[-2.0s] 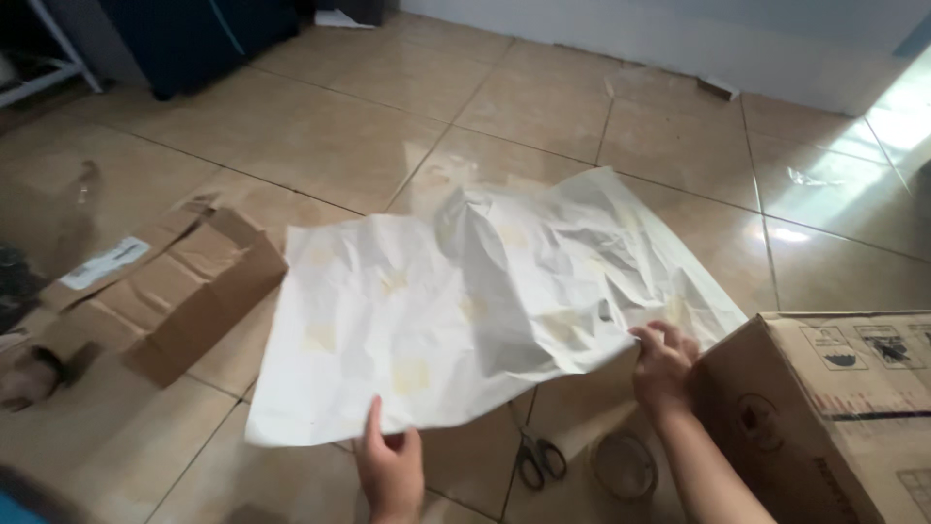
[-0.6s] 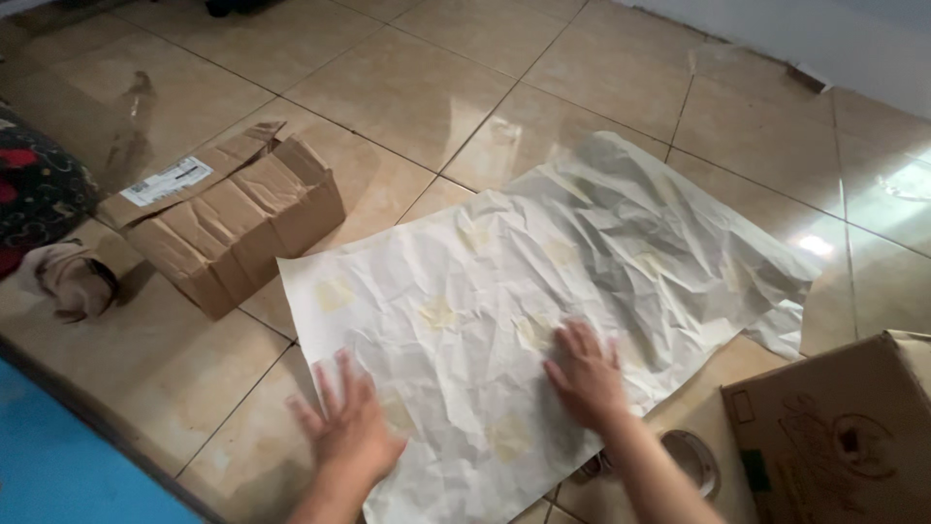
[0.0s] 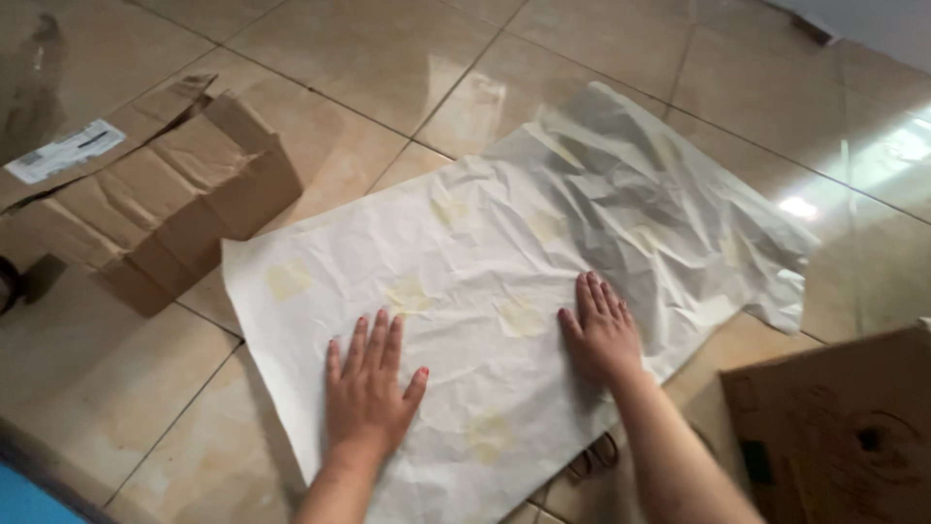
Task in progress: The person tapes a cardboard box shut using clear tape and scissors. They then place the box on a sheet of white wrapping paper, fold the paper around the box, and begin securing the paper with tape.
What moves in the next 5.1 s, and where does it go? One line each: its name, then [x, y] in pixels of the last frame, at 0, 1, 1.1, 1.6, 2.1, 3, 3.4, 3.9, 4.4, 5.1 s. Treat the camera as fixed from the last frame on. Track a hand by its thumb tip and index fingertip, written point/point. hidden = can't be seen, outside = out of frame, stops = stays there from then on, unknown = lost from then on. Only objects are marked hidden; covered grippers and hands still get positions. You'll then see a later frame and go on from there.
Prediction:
crumpled white wrapping paper sheet: [502, 298] [544, 301] [544, 301] [544, 301] [544, 301] [445, 445] [449, 427] [446, 438] [595, 382] [434, 501]
printed cardboard box: [836, 429] [876, 434] [890, 441] [737, 220] [506, 250] [512, 248] [535, 234] [519, 237] [440, 294] [496, 255]
left hand: [421, 369]/[393, 316] outside/[807, 398] outside/[817, 399] [785, 364]/[660, 225] [487, 358]/[364, 301] [327, 401]/[309, 402] [331, 402]/[325, 416] [295, 385]/[297, 392] [276, 384]/[275, 394] [196, 375]/[215, 365]
right hand: [563, 311]/[586, 274] outside outside outside [670, 263]/[661, 241] [441, 396]/[462, 277] [495, 348]/[543, 262] [498, 307]/[522, 258] [295, 425]/[317, 286] [500, 267]/[592, 185]

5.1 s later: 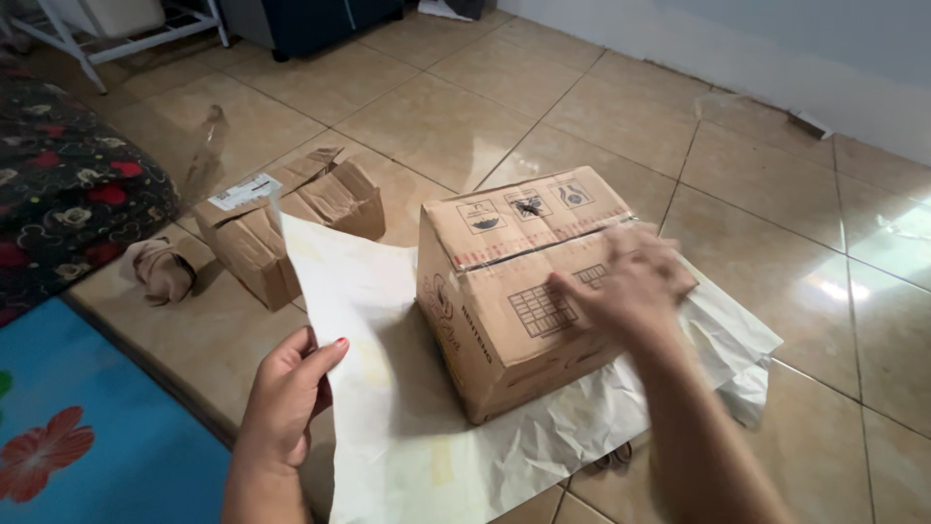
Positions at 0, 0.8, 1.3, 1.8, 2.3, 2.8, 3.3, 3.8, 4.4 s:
crumpled white wrapping paper sheet: [502, 444] [680, 380] [713, 397] [717, 401] [698, 381] [687, 420] [666, 379] [747, 354] [754, 361]
printed cardboard box: [538, 284] [478, 319] [481, 318] [484, 317] [477, 312] [501, 309] [501, 309] [501, 309] [484, 315]
left hand: [341, 344]/[350, 340] [411, 321]/[400, 320] [403, 299]/[399, 310] [428, 311]/[396, 313] [343, 310]/[335, 312] [438, 305]/[423, 310] [445, 320]/[417, 327] [431, 321]/[405, 327] [351, 294]/[338, 298]
right hand: [548, 282]/[614, 227] [496, 328]/[593, 270] [550, 310]/[607, 281] [543, 312]/[607, 278] [458, 405]/[467, 317] [670, 305]/[662, 294] [738, 413]/[739, 410] outside [576, 305]/[595, 272]

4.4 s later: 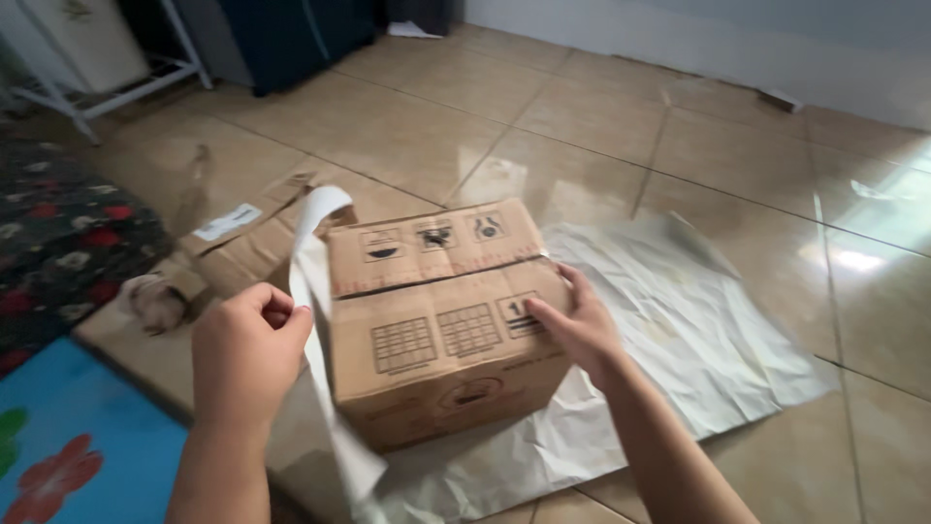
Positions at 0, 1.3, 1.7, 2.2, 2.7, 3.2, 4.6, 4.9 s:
crumpled white wrapping paper sheet: [640, 349] [369, 385] [392, 372] [648, 371] [374, 309] [356, 308] [425, 330] [430, 332]
printed cardboard box: [444, 320] [496, 303] [532, 298] [479, 311] [473, 314] [498, 290] stops
left hand: [302, 311]/[291, 316] [212, 354]/[193, 308] [225, 341]/[207, 283] [355, 272]/[333, 199] [450, 336]/[413, 268] [457, 322]/[389, 246] [421, 370]/[378, 302] [424, 364]/[385, 298]
right hand: [534, 303]/[555, 269] [402, 345]/[395, 277] [497, 296]/[541, 236] [503, 324]/[591, 267] [455, 349]/[530, 276] [442, 278]/[450, 273] [477, 275]/[493, 248] [512, 342]/[526, 362]

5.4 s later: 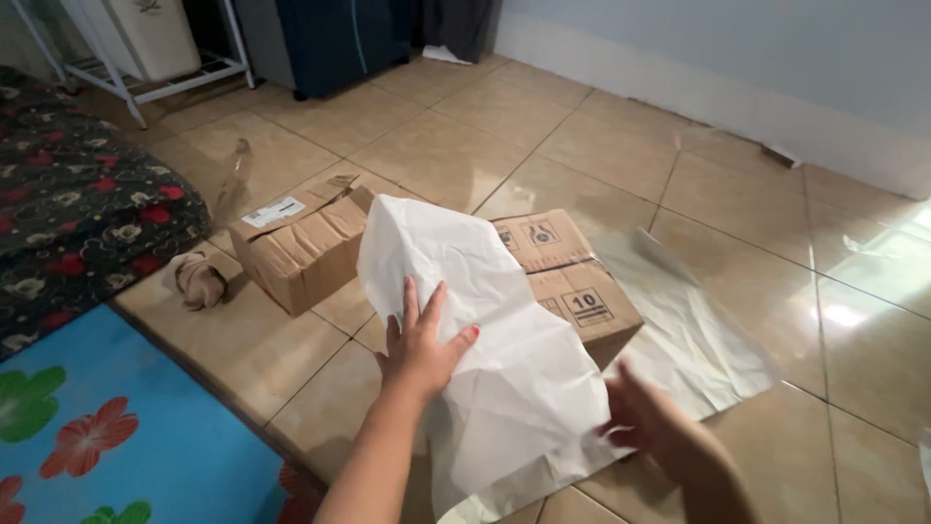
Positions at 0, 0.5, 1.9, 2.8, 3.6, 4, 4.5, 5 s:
crumpled white wrapping paper sheet: [495, 335] [511, 341] [522, 349] [526, 322] [547, 324] [518, 324] [529, 324] [505, 332]
printed cardboard box: [560, 291] [560, 291] [560, 291] [570, 264] [568, 257] stops
left hand: [479, 333]/[443, 282] [495, 322]/[452, 271] [508, 322]/[461, 264] [545, 363]/[462, 269] [530, 340]/[498, 300] [476, 300]/[469, 264] [484, 319]/[474, 278] [362, 364]/[354, 328]
right hand: [614, 363]/[593, 398] [588, 416]/[585, 429] [620, 384]/[605, 395] [633, 354]/[677, 333] [605, 354]/[615, 324] [552, 324]/[568, 286] [578, 323]/[602, 289] [582, 320]/[606, 285]

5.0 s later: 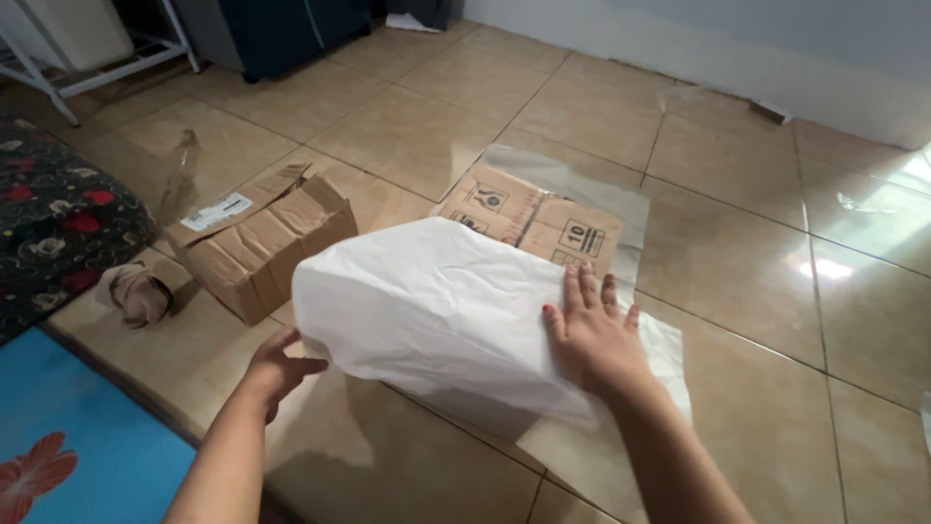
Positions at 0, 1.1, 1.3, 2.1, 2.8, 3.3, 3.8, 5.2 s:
crumpled white wrapping paper sheet: [473, 320] [470, 320] [470, 306] [450, 303] [491, 294] [515, 303] [538, 300] [454, 345]
printed cardboard box: [527, 233] [527, 233] [527, 233] [528, 233] [561, 227] [547, 220] [578, 222] [493, 255]
left hand: [324, 363]/[314, 325] [407, 367]/[390, 333] [501, 364]/[454, 315] [497, 365]/[442, 350] [445, 346]/[424, 349] [452, 346]/[423, 353] [455, 337]/[413, 346] [392, 280]/[325, 253]
right hand: [551, 304]/[577, 264] [557, 297]/[576, 257] [556, 300]/[576, 261] [493, 268]/[520, 238] [516, 228]/[531, 217] [538, 245]/[589, 175] [584, 257]/[625, 196] [485, 271]/[566, 228]

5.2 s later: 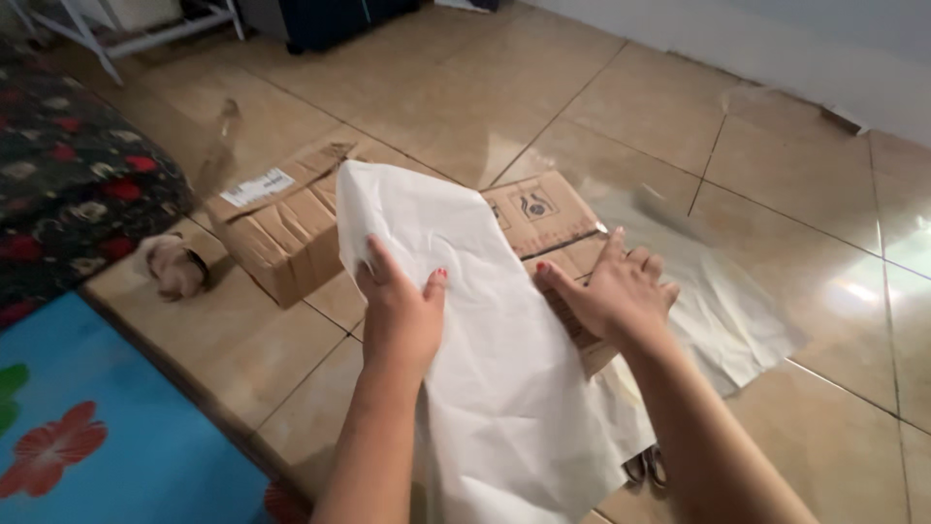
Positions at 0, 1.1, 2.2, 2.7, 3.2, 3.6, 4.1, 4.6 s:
crumpled white wrapping paper sheet: [495, 342] [470, 341] [632, 375] stops
printed cardboard box: [545, 255] [562, 286] stops
roll of clear tape: hidden [744, 486] [756, 497] outside outside [893, 485] [868, 405] [829, 496]
dark-handled scissors: [646, 466] hidden [635, 477] outside outside outside stops
left hand: [444, 274]/[377, 242] [470, 285]/[456, 235] [695, 405]/[684, 340] [708, 523]/[697, 482] outside/[732, 487] [760, 436]/[774, 455] [723, 357]/[738, 363] [633, 339]/[652, 348]
right hand: [539, 272]/[626, 232] [503, 270]/[523, 224] [655, 490]/[649, 477] outside outside [832, 513]/[808, 499] [718, 399]/[710, 392] [658, 396]/[670, 312]

